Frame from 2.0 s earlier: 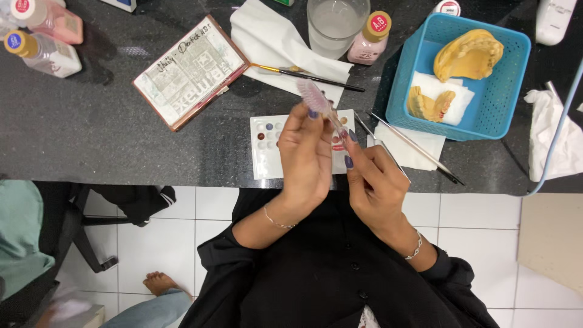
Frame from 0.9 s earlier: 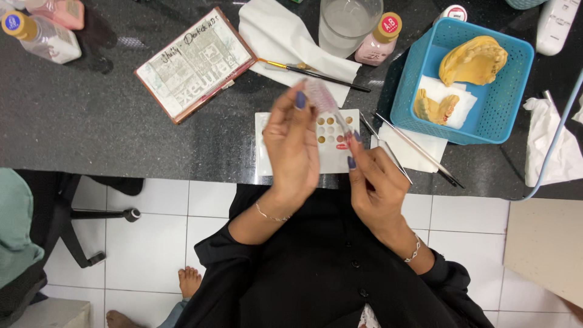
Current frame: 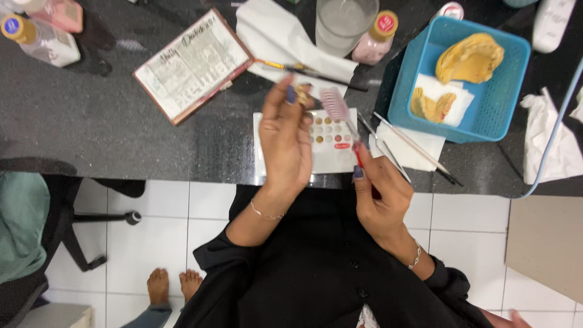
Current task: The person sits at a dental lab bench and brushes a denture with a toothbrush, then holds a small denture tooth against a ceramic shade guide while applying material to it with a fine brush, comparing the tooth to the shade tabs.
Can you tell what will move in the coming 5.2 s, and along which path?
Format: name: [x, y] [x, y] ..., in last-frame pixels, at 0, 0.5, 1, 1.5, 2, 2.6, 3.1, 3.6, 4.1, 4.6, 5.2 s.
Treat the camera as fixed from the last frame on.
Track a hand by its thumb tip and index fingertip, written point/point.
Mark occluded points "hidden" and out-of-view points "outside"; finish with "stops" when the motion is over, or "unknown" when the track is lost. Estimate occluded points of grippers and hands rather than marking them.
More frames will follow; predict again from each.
red-handled toothbrush with pink bristles: [356, 149] [353, 125] [417, 122] [423, 133] [409, 142] [401, 139] outside [486, 142] [429, 158] [444, 147] [439, 158]
small denture teeth piece: [302, 96] [323, 94] [381, 83] [394, 92] [377, 96] [375, 92] [381, 97] [397, 98] [394, 96] [410, 101] [404, 99]
left hand: [298, 103]/[293, 79] [316, 105]/[313, 81] [376, 91]/[375, 69] [388, 99]/[389, 75] [369, 101]/[373, 81] [367, 96]/[376, 81] [369, 95]/[383, 83] [385, 99]/[397, 77] [390, 109]/[394, 85] [405, 109]/[410, 87] [401, 108]/[406, 84]
right hand: [358, 171]/[359, 146] [361, 154]/[364, 123] [422, 150]/[428, 117] [421, 157]/[432, 132] [408, 163]/[417, 140] [406, 166]/[413, 147] outside [475, 177]/[500, 134] [431, 177]/[444, 139] [438, 170]/[449, 139] [439, 171]/[452, 137]

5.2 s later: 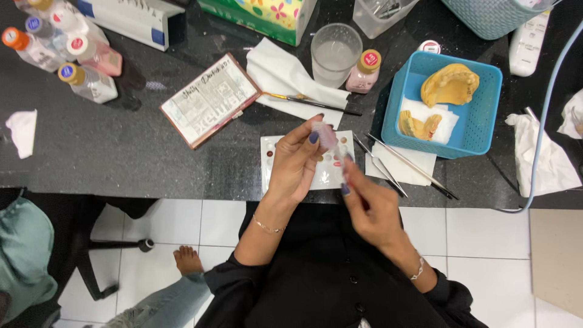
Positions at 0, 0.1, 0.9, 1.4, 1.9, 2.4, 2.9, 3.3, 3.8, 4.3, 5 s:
red-handled toothbrush with pink bristles: [346, 173] [352, 169] [354, 168] [346, 179] [356, 171] [511, 315] [359, 179] [347, 177] [356, 172] [342, 172] [340, 184]
small denture teeth piece: [319, 130] [320, 130] [332, 139] [321, 137] [343, 153] [294, 130] [314, 137] [314, 134] [310, 135] [303, 130] [313, 131]
left hand: [316, 137]/[321, 119] [316, 138]/[321, 120] [325, 143]/[327, 128] [318, 142]/[325, 128] [334, 151]/[335, 137] [287, 133]/[292, 116] [310, 143]/[309, 119] [311, 139]/[312, 118] [311, 140]/[311, 120] [301, 135]/[305, 117] [310, 140]/[314, 126]
right hand: [349, 183]/[351, 156] [349, 186]/[350, 158] [353, 185]/[356, 157] [346, 192]/[351, 166] [357, 191]/[363, 166] outside/[508, 316] [366, 199]/[370, 182] [348, 190]/[353, 163] [356, 188]/[350, 147] [344, 186]/[348, 156] [343, 194]/[345, 166]

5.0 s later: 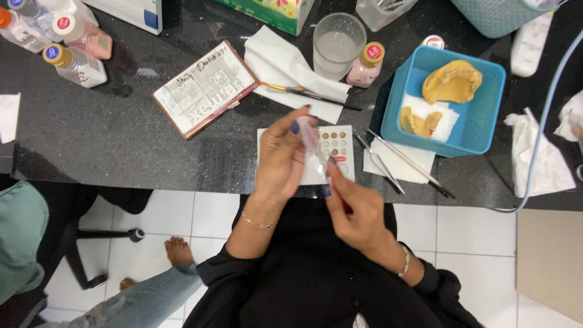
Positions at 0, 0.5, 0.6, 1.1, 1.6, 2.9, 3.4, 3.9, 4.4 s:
red-handled toothbrush with pink bristles: [328, 177] [334, 170] [330, 178] [334, 169] [335, 177] [350, 161] [337, 175] [351, 185] [352, 179]
small denture teeth piece: [303, 123] [307, 122] [298, 119] [309, 135] [314, 134] [300, 121] [306, 129] [302, 127] [321, 126]
left hand: [300, 132]/[304, 117] [306, 131]/[308, 111] [304, 134]/[305, 111] [304, 137]/[306, 123] [311, 139]/[315, 125] [296, 126]/[297, 108] [305, 137]/[305, 128] [296, 128]/[301, 113] [322, 138]/[320, 116]
right hand: [331, 187]/[333, 159] [337, 181]/[339, 152] [333, 189]/[337, 159] [336, 185]/[338, 159] [337, 188]/[340, 160] [346, 179]/[359, 147] [334, 186]/[342, 156] [349, 199]/[358, 170] [351, 196]/[360, 164]

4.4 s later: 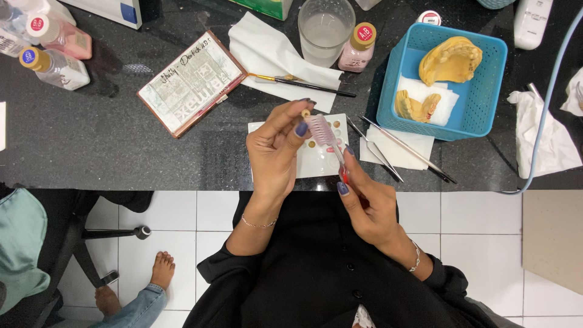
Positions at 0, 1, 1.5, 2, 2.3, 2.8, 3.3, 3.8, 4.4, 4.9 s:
red-handled toothbrush with pink bristles: [343, 169] [343, 177] [361, 169] [350, 176] [343, 177] [344, 170] [322, 186] [328, 183] [338, 172] [341, 169]
small denture teeth piece: [306, 117] [323, 125] [343, 147] [323, 133] [313, 132] [335, 144] [292, 133] [288, 124] [307, 126] [307, 128]
left hand: [308, 129]/[305, 106] [311, 129]/[330, 123] [337, 149]/[350, 137] [316, 139]/[326, 121] [312, 141]/[317, 127] [323, 148]/[329, 134] [285, 137]/[295, 123] [281, 125]/[288, 114] [305, 132]/[312, 117] [306, 132]/[308, 117]
right hand: [343, 187]/[350, 154] [340, 185]/[346, 164] [355, 181]/[369, 156] [347, 185]/[354, 160] [343, 187]/[347, 165] [343, 183]/[350, 156] [326, 195]/[321, 173] [333, 192]/[330, 170] [341, 183]/[344, 158] [345, 182]/[348, 154]

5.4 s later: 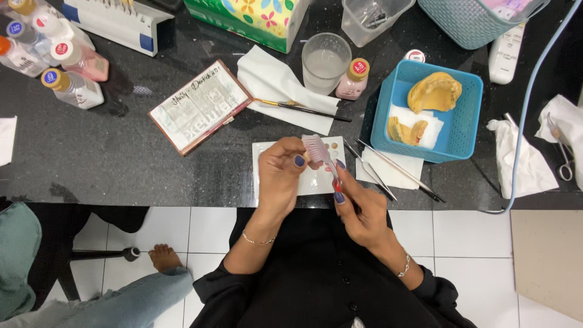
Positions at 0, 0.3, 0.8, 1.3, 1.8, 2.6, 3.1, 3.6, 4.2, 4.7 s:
red-handled toothbrush with pink bristles: [336, 181] [324, 192] [347, 192] [328, 191] [334, 186] [326, 174] [324, 179] [322, 180] [323, 187] [329, 192]
small denture teeth piece: [306, 158] [285, 150] [300, 154] [303, 153] [298, 152] [291, 142] [303, 148] [297, 145] [293, 143] [297, 159]
left hand: [305, 159]/[309, 150] [285, 155]/[289, 143] [301, 157]/[303, 148] [305, 160]/[303, 150] [296, 154]/[295, 142] [290, 145]/[289, 136] [296, 147]/[289, 136] [295, 148]/[288, 138] [291, 145]/[290, 136] [297, 162]/[300, 145]
right hand: [339, 194]/[340, 165] [329, 203]/[327, 176] [348, 203]/[353, 180] [330, 202]/[331, 178] [338, 198]/[334, 172] [333, 188]/[329, 158] [325, 195]/[331, 171] [322, 197]/[326, 171] [325, 206]/[325, 180] [332, 204]/[330, 180]

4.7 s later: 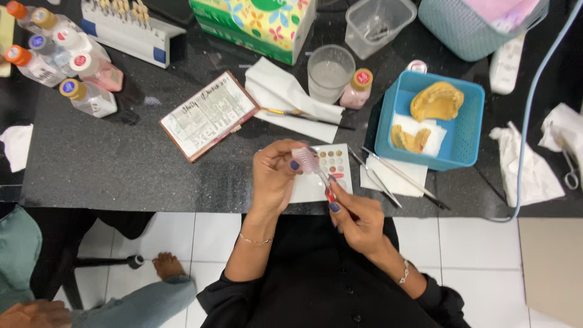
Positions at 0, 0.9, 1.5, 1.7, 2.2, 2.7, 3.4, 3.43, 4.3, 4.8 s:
red-handled toothbrush with pink bristles: [330, 191] [335, 192] [337, 192] [334, 186] [337, 196] [338, 193] [360, 173] [362, 171] [379, 165] [378, 169]
small denture teeth piece: [300, 159] [315, 168] [310, 163] [321, 168] [308, 160] [314, 165] [298, 160] [299, 161] [315, 162] [315, 165]
metal tweezers: [374, 178] [374, 178] [374, 178] [374, 178] [374, 178] [374, 178] [374, 178] [374, 178] [376, 184] [357, 197]
left hand: [300, 162]/[302, 147] [314, 170]/[318, 158] [308, 163]/[313, 153] [319, 172]/[325, 160] [308, 162]/[316, 149] [314, 168]/[317, 155] [300, 162]/[301, 152] [302, 163]/[303, 153] [316, 170]/[314, 157] [307, 166]/[310, 154]
right hand: [333, 202]/[331, 180] [338, 202]/[339, 181] [340, 201]/[342, 184] [338, 198]/[339, 179] [339, 206]/[341, 188] [340, 204]/[342, 184] [369, 189]/[370, 169] [371, 188]/[373, 170] [378, 191]/[384, 180] [364, 206]/[359, 189]

